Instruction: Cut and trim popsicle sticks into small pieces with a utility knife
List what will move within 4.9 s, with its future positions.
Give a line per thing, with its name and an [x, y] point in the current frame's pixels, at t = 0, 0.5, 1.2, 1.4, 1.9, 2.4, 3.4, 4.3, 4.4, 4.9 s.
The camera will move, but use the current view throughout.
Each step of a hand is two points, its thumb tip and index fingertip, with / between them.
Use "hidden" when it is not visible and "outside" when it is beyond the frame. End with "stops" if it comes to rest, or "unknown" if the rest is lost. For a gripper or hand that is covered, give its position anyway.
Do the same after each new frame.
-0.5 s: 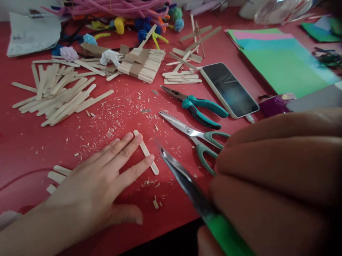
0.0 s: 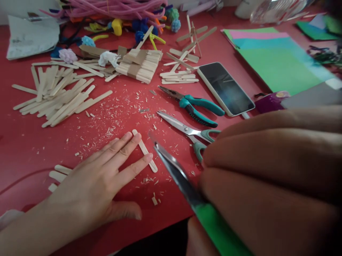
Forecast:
green utility knife: hidden hidden [208, 137] [207, 142] [210, 144] [207, 146] [206, 160] [217, 133] [210, 137] [216, 129]

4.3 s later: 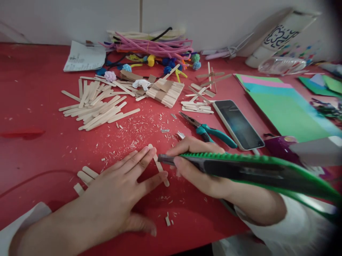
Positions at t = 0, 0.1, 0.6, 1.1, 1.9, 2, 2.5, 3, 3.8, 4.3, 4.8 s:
green utility knife: [243, 169] [236, 170] [243, 165] [235, 165] [237, 174] [240, 176] [241, 169] [261, 170] [273, 176] [251, 182] [235, 177]
wooden popsicle stick: [159, 165] [158, 166] [160, 166] [158, 169] [157, 170] [158, 170] [157, 172] [158, 171] [155, 173] stops
left hand: [153, 235]/[165, 173] [153, 232]/[163, 175] [153, 213]/[160, 169] [148, 213]/[161, 178] [144, 202]/[156, 184] [144, 201]/[158, 183] [146, 187]/[159, 168] [150, 188]/[159, 149] [144, 196]/[159, 149] [150, 187]/[159, 151] [149, 188]/[159, 148]
right hand: [173, 158]/[169, 160] [174, 159]/[168, 162] [176, 155]/[171, 157] [174, 156]/[168, 159] [173, 162]/[167, 164] [175, 160]/[169, 163] [174, 158]/[170, 162] [182, 157]/[178, 162] [190, 153]/[184, 157] [178, 165]/[168, 168] [171, 166]/[162, 168]

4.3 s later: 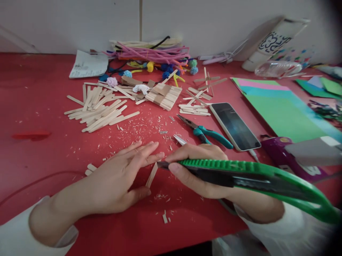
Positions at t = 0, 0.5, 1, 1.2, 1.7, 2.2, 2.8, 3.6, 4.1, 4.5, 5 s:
green utility knife: [238, 176] [225, 173] [227, 176] [225, 178] [222, 203] [221, 164] [239, 178] [226, 176] [223, 189] [208, 138] [233, 164]
wooden popsicle stick: [153, 173] [153, 173] [153, 173] [153, 173] [152, 175] [153, 174] [152, 170] [160, 168] stops
left hand: [148, 185]/[158, 151] [148, 187]/[157, 148] [149, 187]/[157, 148] [150, 187]/[157, 147] [149, 186]/[161, 145] [148, 188]/[154, 139] [144, 188]/[152, 168] [141, 217]/[165, 181] [142, 216]/[167, 177] [149, 217]/[164, 178] [147, 220]/[167, 177]
right hand: [173, 163]/[164, 165] [167, 165]/[159, 166] [171, 166]/[159, 166] [171, 166]/[159, 167] [163, 176]/[160, 182] [164, 159]/[163, 164] [173, 159]/[171, 164] [168, 160]/[160, 159] [166, 164]/[163, 167] [166, 145]/[168, 153] [170, 154]/[170, 161]

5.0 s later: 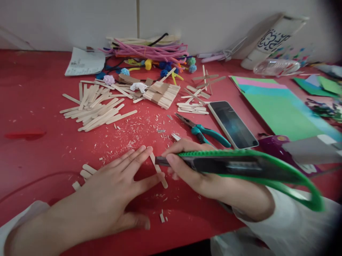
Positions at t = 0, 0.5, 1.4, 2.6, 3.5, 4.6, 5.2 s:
green utility knife: [230, 164] [233, 173] [223, 196] [254, 182] [233, 167] [234, 161] [227, 165]
left hand: [144, 220]/[164, 176] [141, 228]/[162, 178] [146, 233]/[164, 173] [158, 218]/[164, 172] [145, 187]/[149, 170] [143, 189]/[149, 170] [143, 190]/[150, 170]
right hand: [166, 153]/[167, 160] [166, 158]/[164, 165] [163, 169]/[161, 175] [179, 158]/[173, 166] [169, 156]/[166, 162] [168, 156]/[168, 163] [167, 158]/[166, 163]

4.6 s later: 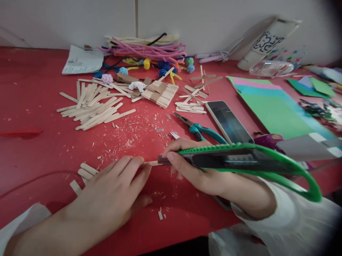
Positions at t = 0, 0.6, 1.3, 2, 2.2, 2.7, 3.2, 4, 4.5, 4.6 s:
green utility knife: [230, 158] [223, 161] [218, 191] [227, 148] [211, 178] [193, 157] [211, 152] [192, 169] [184, 168] [184, 168]
wooden popsicle stick: [153, 164] [153, 164] [152, 164] [155, 163] [155, 163] [159, 171] [163, 127] [160, 143] [161, 138] [162, 139]
left hand: [141, 187]/[148, 168] [141, 188]/[148, 168] [145, 191]/[147, 170] [151, 191]/[148, 168] [149, 191]/[149, 167] [144, 166]/[145, 170] [168, 123]/[161, 136] [168, 135]/[159, 145] [168, 145]/[170, 144] [167, 147]/[171, 145]
right hand: [166, 154]/[166, 161] [165, 156]/[164, 161] [162, 162]/[159, 167] [168, 146]/[166, 152] [165, 154]/[162, 147] [166, 148]/[159, 138] [171, 138]/[169, 134] [167, 149]/[172, 143] [169, 147]/[167, 143] [168, 148]/[167, 144]

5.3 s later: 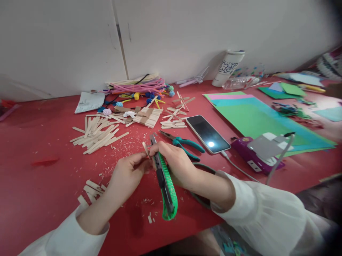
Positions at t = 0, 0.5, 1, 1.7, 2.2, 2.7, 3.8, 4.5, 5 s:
left hand: [153, 161]/[157, 163] [148, 161]/[156, 162] [149, 162]/[153, 167] [151, 162]/[154, 165] [150, 164]/[156, 168] [149, 165]/[156, 168] [156, 164]/[155, 168] [153, 164]/[154, 171] [149, 162]/[151, 170]
right hand: [152, 157]/[152, 160] [154, 156]/[152, 159] [154, 164]/[151, 162] [157, 157]/[154, 160] [157, 162]/[153, 163] [156, 166]/[152, 162] [155, 158]/[151, 165] [154, 161]/[154, 158] [152, 160]/[154, 155]

